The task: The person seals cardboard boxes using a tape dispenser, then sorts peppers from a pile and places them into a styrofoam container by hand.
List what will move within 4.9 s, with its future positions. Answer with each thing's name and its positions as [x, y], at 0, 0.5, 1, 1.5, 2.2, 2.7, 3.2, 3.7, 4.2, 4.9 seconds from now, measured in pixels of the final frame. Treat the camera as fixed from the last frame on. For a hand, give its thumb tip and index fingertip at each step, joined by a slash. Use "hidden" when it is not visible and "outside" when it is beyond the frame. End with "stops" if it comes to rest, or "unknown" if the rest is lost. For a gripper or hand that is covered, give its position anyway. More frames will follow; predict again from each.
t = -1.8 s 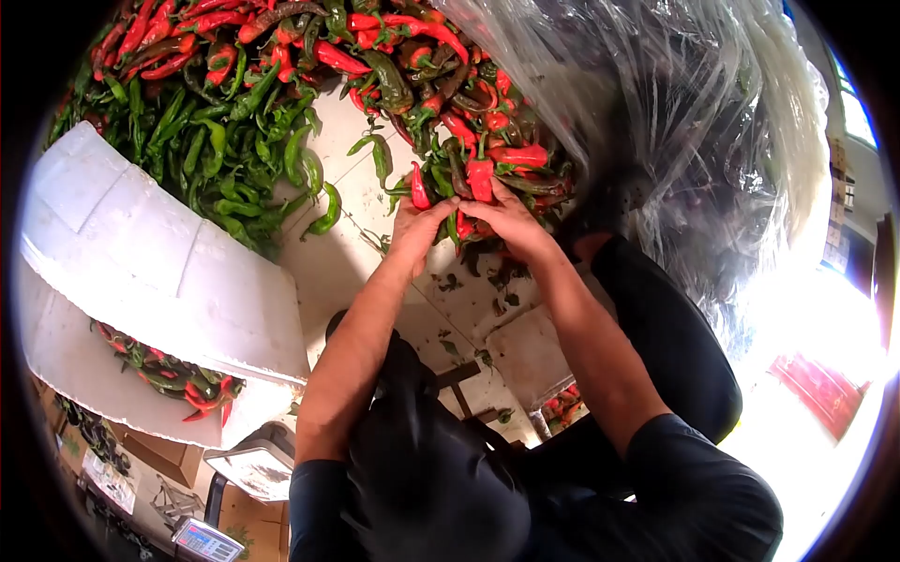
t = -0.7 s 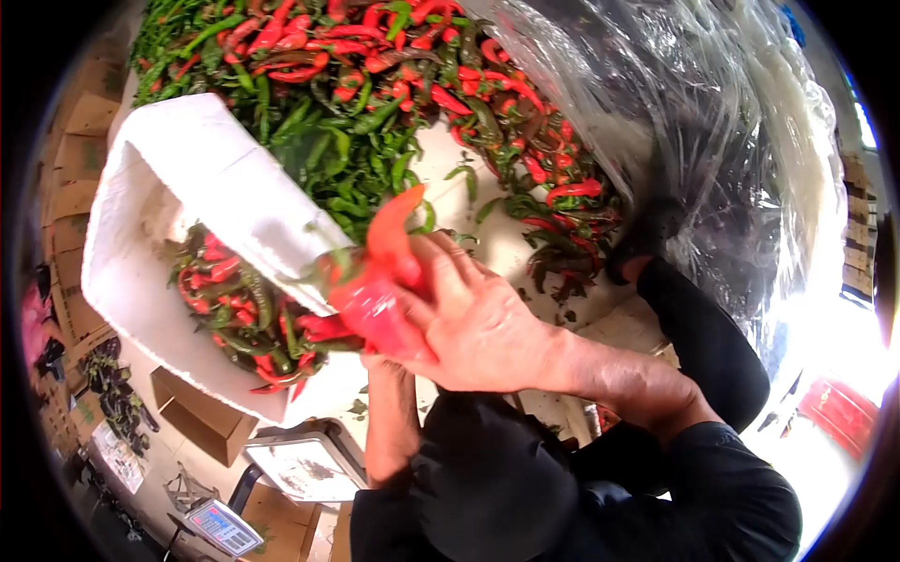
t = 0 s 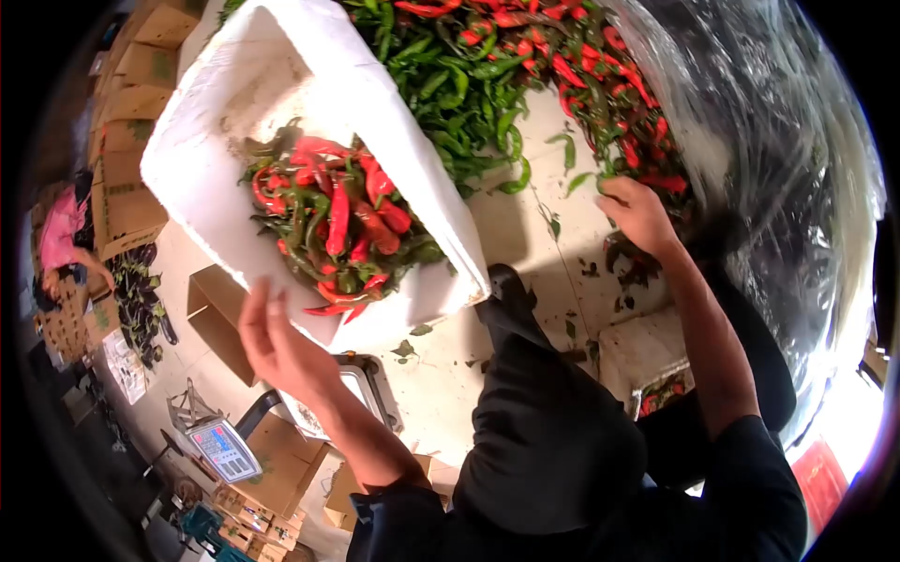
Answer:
handful of green and red peppers: hidden hidden [634, 226] [635, 223] [625, 222] [624, 208] [593, 235] [570, 215] [319, 222] hidden
handful of red and dark peppers: hidden hidden hidden [653, 267] [662, 251] [663, 241] [652, 247] [642, 251] [513, 187] hidden
left hand: [288, 296]/[270, 274] [597, 297]/[598, 284] [626, 252]/[631, 221] [622, 251]/[642, 214] [617, 240]/[624, 233] [615, 236]/[623, 213] [590, 244]/[584, 234] [573, 231]/[574, 222] [338, 238]/[325, 219] [603, 288]/[603, 279]
right hand: [601, 199]/[605, 186] [635, 293]/[640, 293] [646, 263]/[655, 253] [657, 278]/[667, 273] [657, 258]/[665, 252] [658, 248]/[667, 238] [654, 254]/[658, 245] [640, 258]/[646, 244] [487, 192]/[476, 160] [687, 221]/[699, 210]

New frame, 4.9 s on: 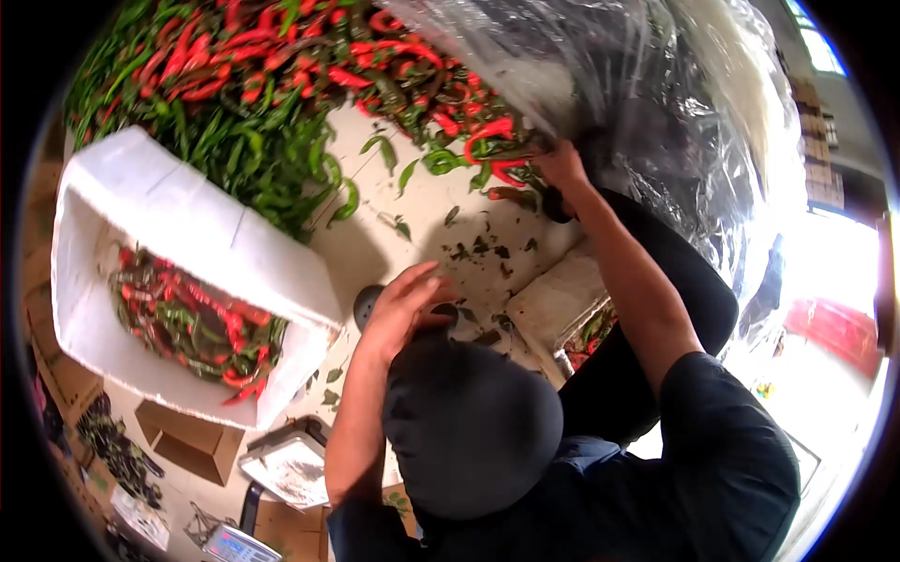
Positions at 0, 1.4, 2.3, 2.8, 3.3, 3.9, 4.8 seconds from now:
small bunch of red peppers: hidden [479, 115] [457, 199] [475, 191] [496, 208] [491, 193] [498, 181]
bunch of red and brown peppers: hidden [559, 149] [541, 176] [537, 162] [550, 165] [535, 158] [530, 169]
left hand: [434, 280]/[440, 267] [480, 116]/[476, 126] [472, 194]/[467, 194] [486, 190]/[474, 191] [511, 200]/[507, 204] [503, 184]/[493, 182] [505, 165]/[511, 167]
right hand: [536, 159]/[547, 143] [548, 137]/[539, 142] [529, 160]/[536, 154] [531, 168]/[546, 160] [540, 155]/[553, 148] [530, 145]/[549, 120] [520, 154]/[523, 134]

